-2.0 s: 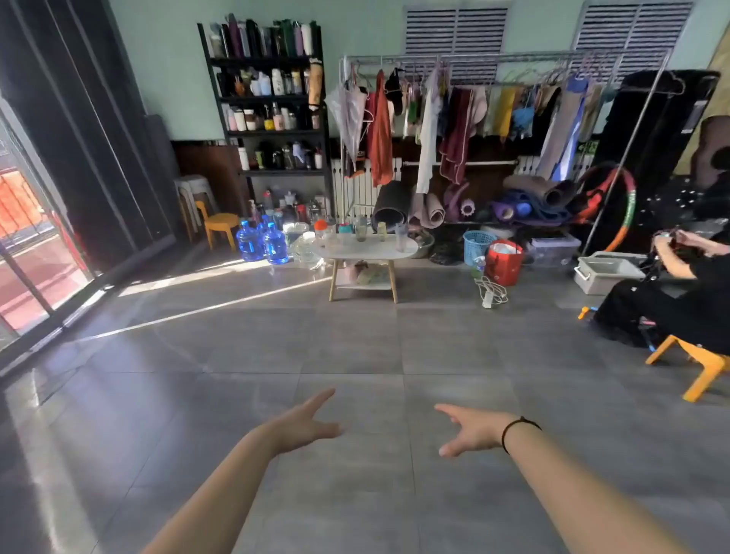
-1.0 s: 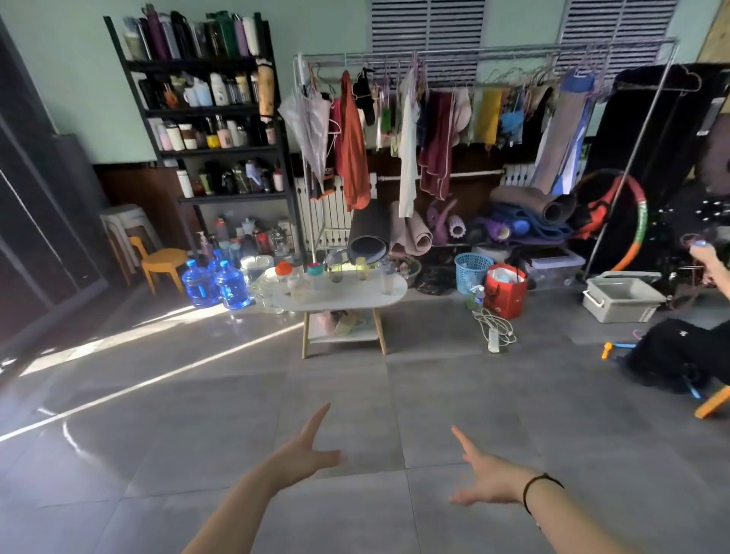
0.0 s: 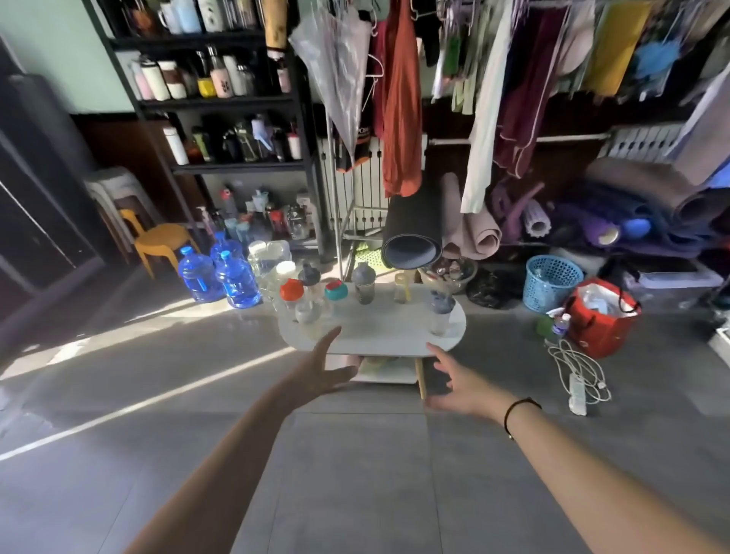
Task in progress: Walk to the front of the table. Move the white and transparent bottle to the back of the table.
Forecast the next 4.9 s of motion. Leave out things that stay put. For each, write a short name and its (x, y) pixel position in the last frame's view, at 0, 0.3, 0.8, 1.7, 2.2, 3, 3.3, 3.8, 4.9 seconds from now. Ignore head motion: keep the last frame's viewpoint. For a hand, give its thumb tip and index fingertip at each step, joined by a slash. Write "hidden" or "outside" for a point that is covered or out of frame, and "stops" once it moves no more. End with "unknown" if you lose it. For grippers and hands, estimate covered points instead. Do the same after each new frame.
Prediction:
white-lidded translucent shaker bottle: (306, 316) (306, 316) (306, 316) (306, 316) (306, 316) (306, 316) (306, 316) (306, 316) (376, 260)
left hand: (355, 371)/(342, 328) (362, 313)/(361, 298) (368, 300)/(365, 295) (368, 325)/(366, 315) (366, 327)/(366, 314) (339, 319)/(343, 314) (319, 315)/(300, 301) (321, 322)/(303, 306) (384, 267)/(360, 247)
right hand: (423, 406)/(428, 346) (417, 321)/(412, 310) (405, 305)/(404, 304) (371, 333)/(371, 324) (366, 335)/(365, 327) (349, 319)/(346, 314) (348, 320)/(344, 315) (353, 323)/(350, 318) (388, 289)/(411, 276)

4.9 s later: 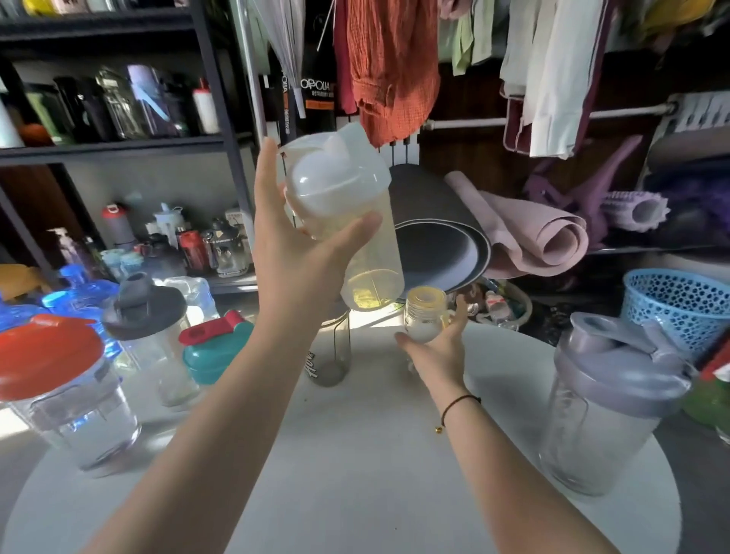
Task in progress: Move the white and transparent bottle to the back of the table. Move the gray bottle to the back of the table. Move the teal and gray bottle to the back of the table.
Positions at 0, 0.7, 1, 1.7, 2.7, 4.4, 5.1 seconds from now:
white-lidded translucent shaker bottle: (348, 217) (423, 279) (399, 296) (401, 299) stops
gray-lidded shaker bottle with logo: (327, 343) (327, 343) (327, 343) (327, 343) (319, 317) (346, 288) (346, 288)
small clear bottle with yellow lid and strap: (424, 323) (494, 322) (488, 318) (450, 303) (450, 307) stops
left hand: (382, 215)/(270, 130) (450, 284)/(395, 244) (428, 299)/(379, 273) (424, 308)/(365, 278) (360, 345)/(290, 324) (276, 385)/(178, 390) unknown
right hand: (391, 334)/(452, 292) (463, 332)/(514, 314) (458, 326)/(507, 317) (420, 311)/(462, 288) (426, 335)/(474, 295) (364, 329)/(391, 270) unknown

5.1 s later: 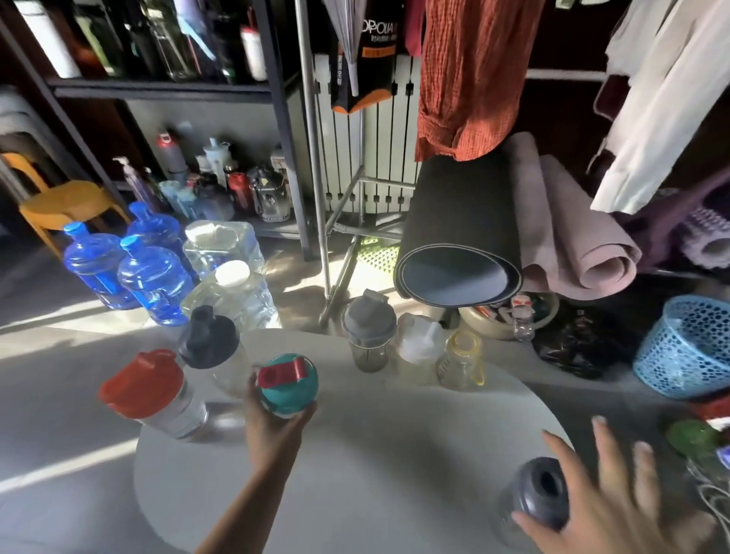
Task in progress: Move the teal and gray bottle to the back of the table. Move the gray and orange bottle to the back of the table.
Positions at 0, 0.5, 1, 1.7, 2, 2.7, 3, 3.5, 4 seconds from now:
large shaker bottle with lavender-gray lid: (541, 500) hidden hidden (525, 361) (512, 348) (511, 354) (505, 351) stops

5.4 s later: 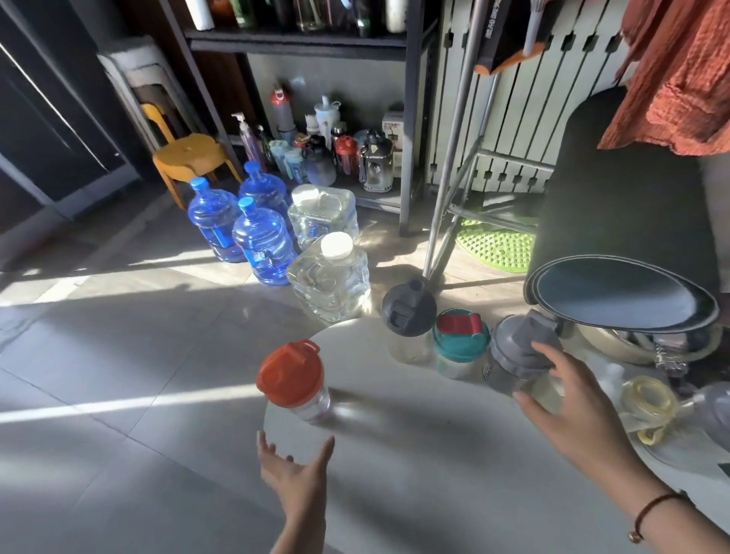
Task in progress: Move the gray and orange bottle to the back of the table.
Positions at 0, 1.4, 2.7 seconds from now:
clear bottle with orange lid: (295, 382) (350, 305) (350, 307)
left hand: (336, 438)/(270, 427) (373, 328)/(351, 292) (376, 332)/(353, 295)
right hand: (517, 397)/(529, 346) (513, 377)/(517, 334) (508, 377)/(517, 333)

